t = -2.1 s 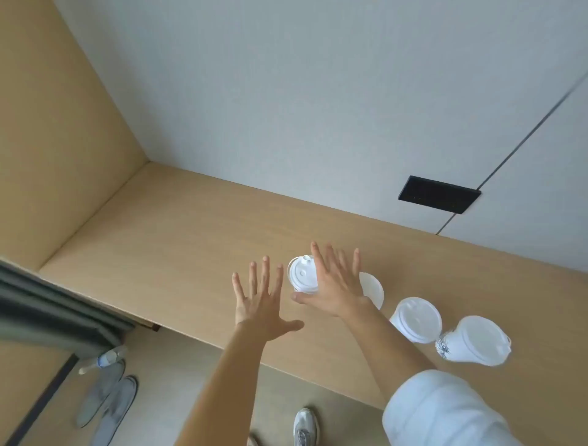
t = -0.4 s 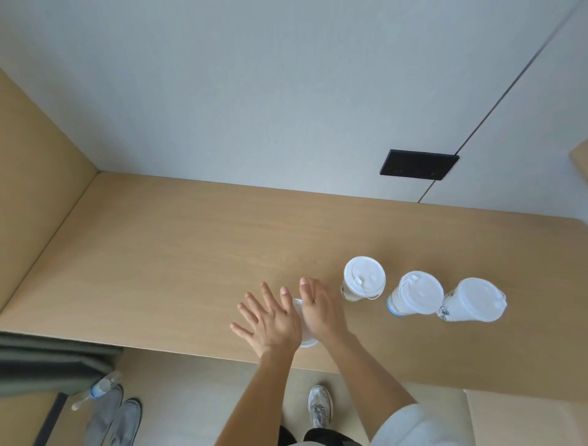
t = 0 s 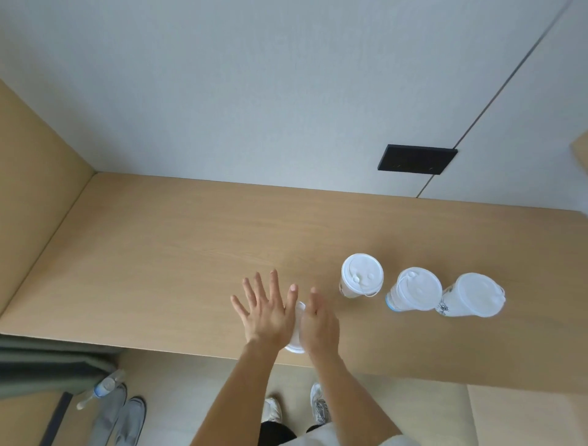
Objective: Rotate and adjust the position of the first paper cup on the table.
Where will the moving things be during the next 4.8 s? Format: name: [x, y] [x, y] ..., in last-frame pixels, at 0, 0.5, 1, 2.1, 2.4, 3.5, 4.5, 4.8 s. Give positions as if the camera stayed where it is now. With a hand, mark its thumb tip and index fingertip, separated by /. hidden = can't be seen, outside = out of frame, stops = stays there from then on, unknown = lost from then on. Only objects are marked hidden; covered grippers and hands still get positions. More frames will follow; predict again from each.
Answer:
white lidded paper cup: [297, 326] [301, 330] [300, 330] [293, 334] [286, 327] [280, 319] [305, 343] [302, 347]
left hand: [292, 289]/[270, 269] [288, 294]/[263, 282] [284, 292]/[267, 275] [274, 288]/[265, 274] [267, 279]/[270, 264] [289, 356]/[269, 311] [254, 336]/[258, 317] [253, 340]/[255, 317]
right hand: [312, 292]/[310, 290] [304, 294]/[321, 280] [303, 294]/[309, 282] [300, 280]/[307, 280] [314, 282]/[319, 292] [264, 313]/[278, 287] [336, 315]/[322, 298] [340, 320]/[323, 291]

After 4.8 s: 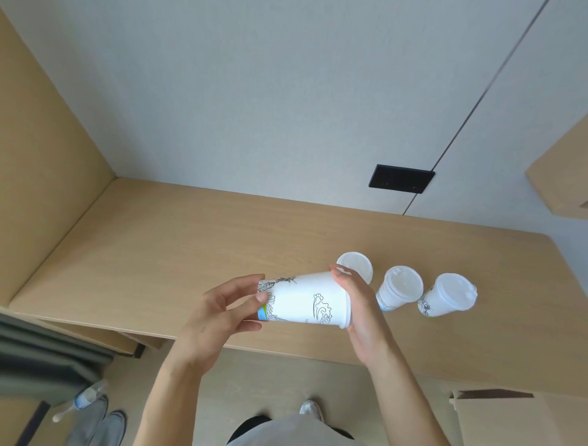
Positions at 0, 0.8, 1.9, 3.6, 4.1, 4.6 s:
white lidded paper cup: [304, 300] [318, 297] [334, 287] hidden [280, 273] [261, 249]
left hand: [266, 289]/[266, 278] [278, 291]/[278, 276] [294, 285]/[291, 269] [332, 322]/[310, 261] [280, 301]/[265, 246] [263, 285]/[246, 239]
right hand: [337, 269]/[323, 258] [354, 267]/[341, 252] [370, 260]/[352, 248] unknown

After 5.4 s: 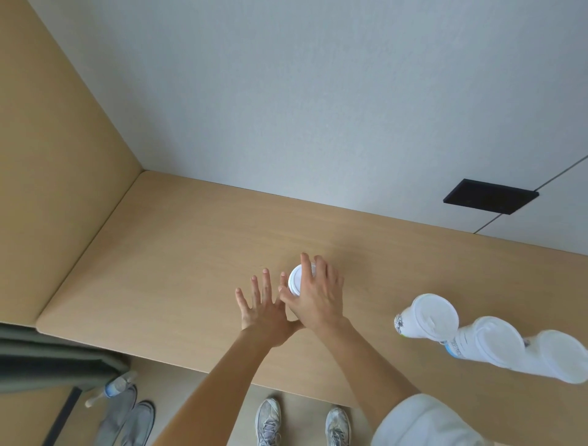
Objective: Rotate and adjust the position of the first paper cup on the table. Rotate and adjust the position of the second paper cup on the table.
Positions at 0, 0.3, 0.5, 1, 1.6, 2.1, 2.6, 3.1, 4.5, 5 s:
white lidded paper cup: [427, 318] [427, 318] [427, 318] [426, 310] [386, 349] [379, 367] [381, 375] [380, 382] [381, 370] [390, 374]
left hand: [310, 318]/[279, 274] [321, 324]/[276, 265] [379, 344]/[347, 267] [405, 354]/[398, 295] [381, 391]/[361, 329] [358, 399]/[344, 349] [370, 327]/[348, 332] [368, 326]/[341, 311] [403, 328]/[381, 292] [371, 330]/[345, 311]
right hand: [283, 291]/[306, 263] [297, 278]/[330, 243] [370, 283]/[401, 247] [409, 311]/[426, 287] [373, 355]/[387, 322] [361, 366]/[383, 328] [399, 321]/[389, 328] [393, 322]/[398, 319] [411, 342]/[419, 347] [398, 314]/[417, 306]

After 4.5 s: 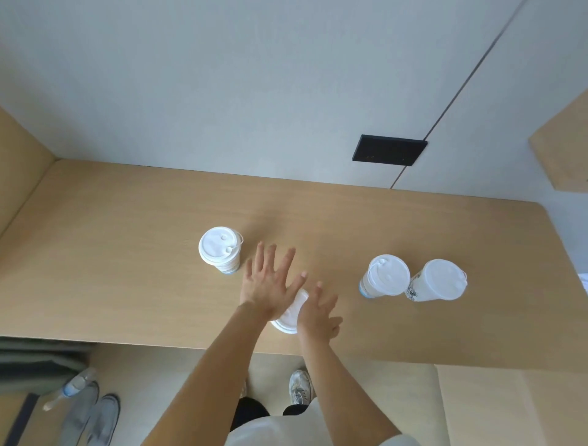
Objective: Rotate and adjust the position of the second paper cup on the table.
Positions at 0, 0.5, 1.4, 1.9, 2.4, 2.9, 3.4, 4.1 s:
white lidded paper cup: [289, 315] [296, 315] [295, 316] [293, 317] [285, 306] [280, 299] [282, 295] [274, 315]
left hand: [302, 273]/[289, 246] [277, 279]/[258, 267] [284, 262]/[275, 252] [269, 281]/[258, 274] [259, 272]/[265, 262] [281, 341]/[263, 297] [254, 294]/[257, 270] [225, 288]/[239, 286]
right hand: [316, 286]/[331, 292] [300, 263]/[324, 255] [325, 283]/[342, 285] [299, 265]/[316, 258] [314, 263]/[327, 271] [264, 309]/[279, 278] [300, 270]/[304, 256] [312, 288]/[307, 263]

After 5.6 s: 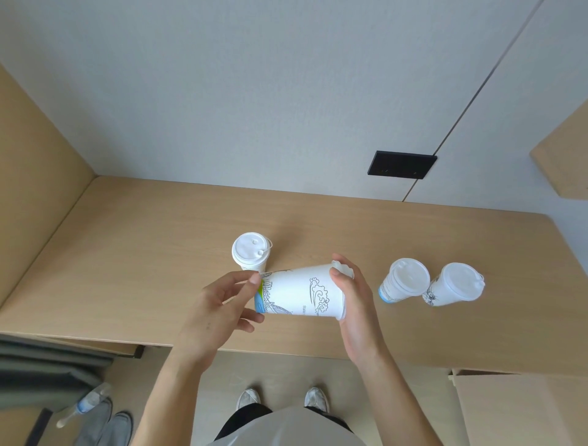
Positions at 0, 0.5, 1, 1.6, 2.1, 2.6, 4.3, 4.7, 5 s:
white lidded paper cup: [301, 292] [303, 291] [307, 288] [311, 294] [307, 293] [310, 296] [326, 272] [316, 250] [313, 249]
left hand: [257, 276]/[263, 277] [255, 271]/[266, 275] [262, 274]/[264, 270] [269, 286]/[266, 273] [266, 284]/[266, 276] [264, 288]/[267, 280] [337, 315]/[305, 260] [322, 294]/[298, 249] unknown
right hand: [329, 275]/[325, 255] [336, 274]/[328, 250] [337, 274]/[330, 251] [339, 276]/[331, 255] [338, 275]/[328, 254] [342, 274]/[332, 253] [316, 264]/[333, 241] [303, 260]/[312, 232] [295, 254]/[309, 232]

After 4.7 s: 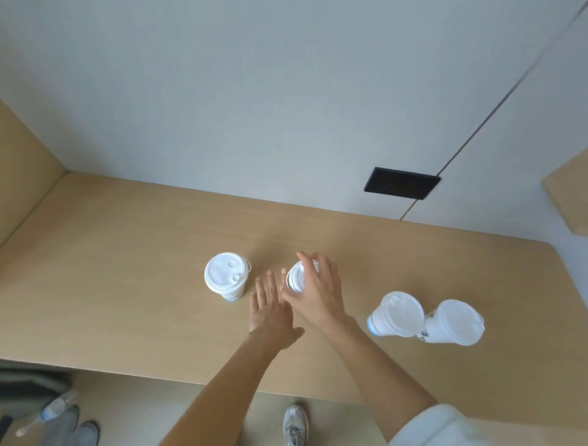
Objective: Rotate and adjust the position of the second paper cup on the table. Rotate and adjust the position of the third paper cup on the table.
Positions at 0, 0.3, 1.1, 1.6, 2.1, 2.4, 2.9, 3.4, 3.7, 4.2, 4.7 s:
white lidded paper cup: [397, 315] [397, 315] [397, 315] [397, 315] [392, 312] [376, 337] [372, 361] [380, 364] [381, 367] [373, 369] [372, 373]
right hand: [284, 287]/[297, 256] [276, 279]/[294, 253] [282, 285]/[316, 248] [376, 310]/[402, 276] [376, 321]/[391, 288] [361, 342]/[377, 304] [354, 364]/[376, 326] [388, 317]/[399, 305] [381, 317]/[391, 305] [396, 337]/[392, 330] [368, 321]/[377, 299]

